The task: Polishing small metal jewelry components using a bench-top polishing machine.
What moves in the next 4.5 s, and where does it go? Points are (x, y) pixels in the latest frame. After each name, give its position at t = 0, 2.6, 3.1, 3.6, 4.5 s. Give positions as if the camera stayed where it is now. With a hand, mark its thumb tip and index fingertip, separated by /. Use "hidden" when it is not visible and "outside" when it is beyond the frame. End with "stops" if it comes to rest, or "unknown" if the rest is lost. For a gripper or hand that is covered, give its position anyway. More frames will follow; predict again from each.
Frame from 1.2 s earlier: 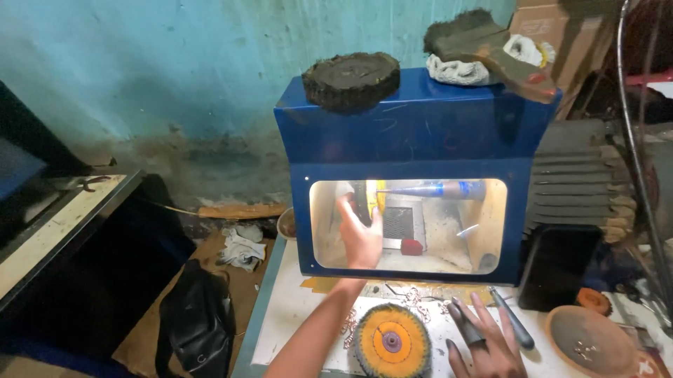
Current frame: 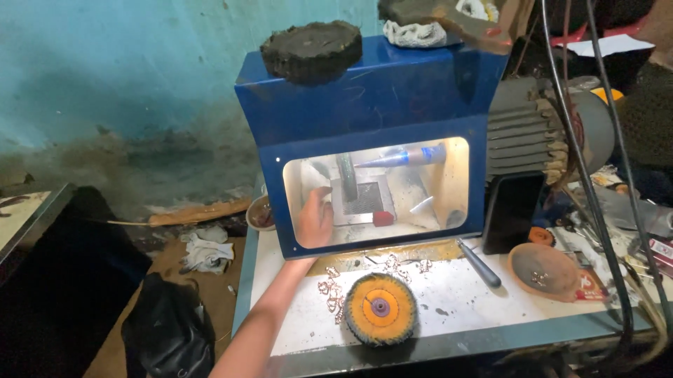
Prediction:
orange buffing wheel with dark rim: (380, 308) (339, 93) (315, 34) (315, 37) (315, 43)
left hand: (326, 205)/(329, 189) (357, 164)/(330, 49) (316, 96)/(308, 63) (342, 250)/(347, 249) (329, 212)/(341, 209)

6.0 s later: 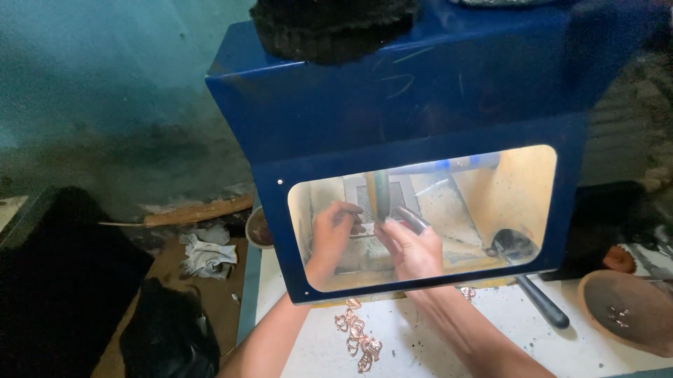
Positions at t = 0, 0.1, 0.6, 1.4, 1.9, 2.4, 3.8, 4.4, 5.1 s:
small green polishing compound lump: (383, 222) (384, 221) (384, 224) (329, 314) stops
left hand: (351, 215)/(362, 210) (351, 215)/(362, 210) (349, 213)/(360, 208) (348, 208)/(360, 207) (365, 219)/(373, 216) (377, 229)/(376, 219) (371, 219)/(363, 206) (372, 227)/(359, 201) (376, 224)/(358, 205)
right hand: (381, 219)/(399, 213) (383, 219)/(403, 211) (385, 227)/(412, 202) (360, 296)/(363, 282) (376, 237)/(393, 228) (376, 238)/(393, 203) (373, 222)/(397, 203) (372, 226)/(395, 199) (377, 224)/(394, 201)

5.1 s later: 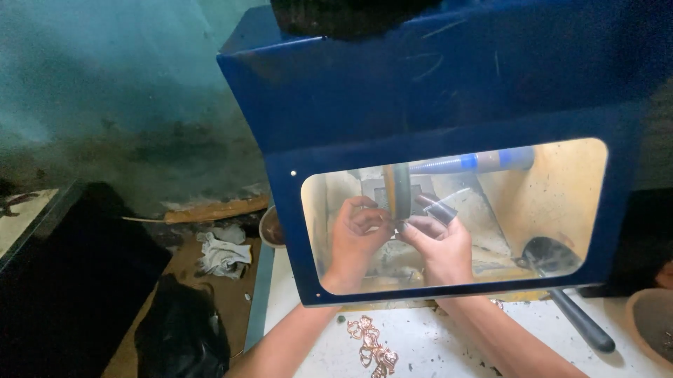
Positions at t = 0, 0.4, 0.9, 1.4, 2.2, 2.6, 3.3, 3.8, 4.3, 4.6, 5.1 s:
right hand: (396, 225)/(414, 201) (390, 228)/(412, 201) (382, 223)/(409, 200) (401, 233)/(432, 196) (391, 225)/(421, 195) (385, 222)/(416, 197) (396, 236)/(429, 198) (403, 231)/(426, 197) (398, 227)/(424, 197) stops

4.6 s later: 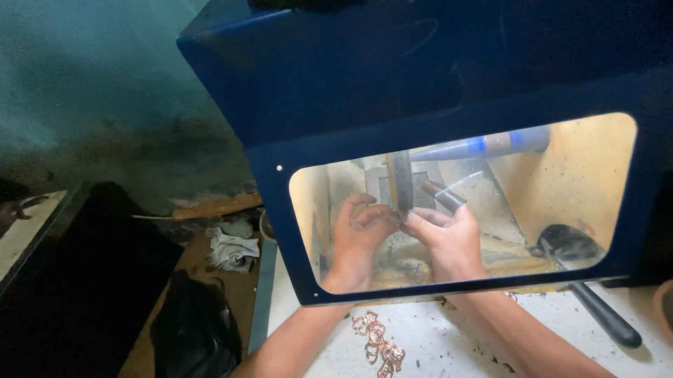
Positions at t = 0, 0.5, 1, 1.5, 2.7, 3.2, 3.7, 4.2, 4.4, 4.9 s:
left hand: (397, 220)/(374, 199) (399, 223)/(376, 201) (397, 232)/(381, 203) (401, 225)/(379, 206) (394, 224)/(368, 189) (398, 219)/(374, 200) (391, 216)/(368, 198) (395, 230)/(376, 184) (400, 225)/(374, 189) (396, 219)/(372, 189)
right hand: (393, 216)/(425, 183) (396, 219)/(426, 186) (398, 231)/(429, 190) (405, 227)/(430, 186) (391, 225)/(425, 187) (403, 221)/(431, 186) (386, 217)/(418, 182) (402, 227)/(430, 179) (402, 223)/(428, 182) (395, 218)/(423, 184)

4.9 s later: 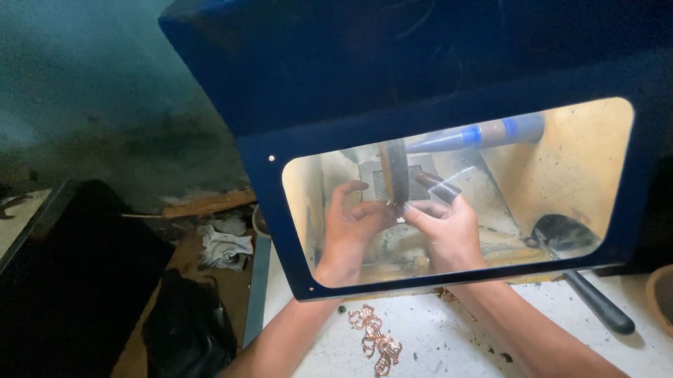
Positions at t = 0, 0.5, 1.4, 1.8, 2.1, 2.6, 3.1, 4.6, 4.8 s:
left hand: (393, 212)/(368, 183) (393, 210)/(370, 185) (390, 215)/(390, 205) (393, 224)/(394, 211) (388, 214)/(393, 207) (385, 202)/(389, 197) (388, 215)/(397, 213) (388, 207)/(385, 201) (387, 204)/(385, 198)
right hand: (392, 211)/(419, 177) (389, 209)/(416, 181) (402, 214)/(422, 178) (399, 219)/(421, 179) (395, 218)/(414, 186) (394, 210)/(416, 187) (391, 225)/(387, 215) stops

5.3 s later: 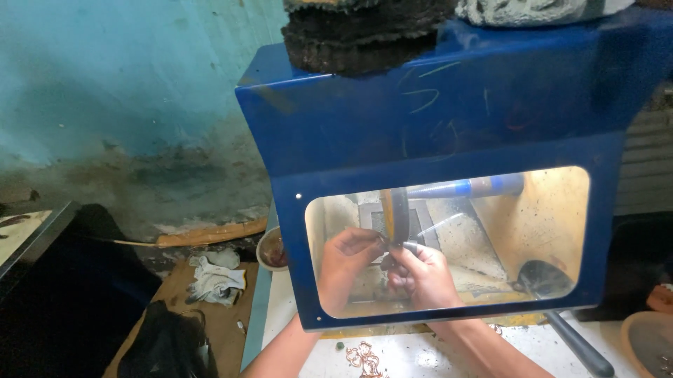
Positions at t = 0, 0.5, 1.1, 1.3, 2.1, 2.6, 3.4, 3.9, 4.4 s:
small copper-colored jewelry piece: (388, 246) (386, 245) (388, 248) (388, 251) (393, 261) (389, 255) (394, 254) (393, 251) (386, 252)
left hand: (388, 242)/(385, 234) (385, 244)/(383, 236) (388, 244)/(384, 241) (388, 252)/(386, 244) (389, 263)/(392, 258) (389, 255)/(390, 250) (389, 253)/(392, 245) (390, 251)/(384, 237) (385, 256)/(379, 243)
right hand: (390, 244)/(383, 254) (388, 244)/(385, 261) (389, 247)/(385, 260) (389, 254)/(387, 273) (391, 271)/(404, 273) (390, 263)/(390, 272) (397, 259)/(404, 279) (392, 247)/(405, 273) (386, 255)/(400, 286)

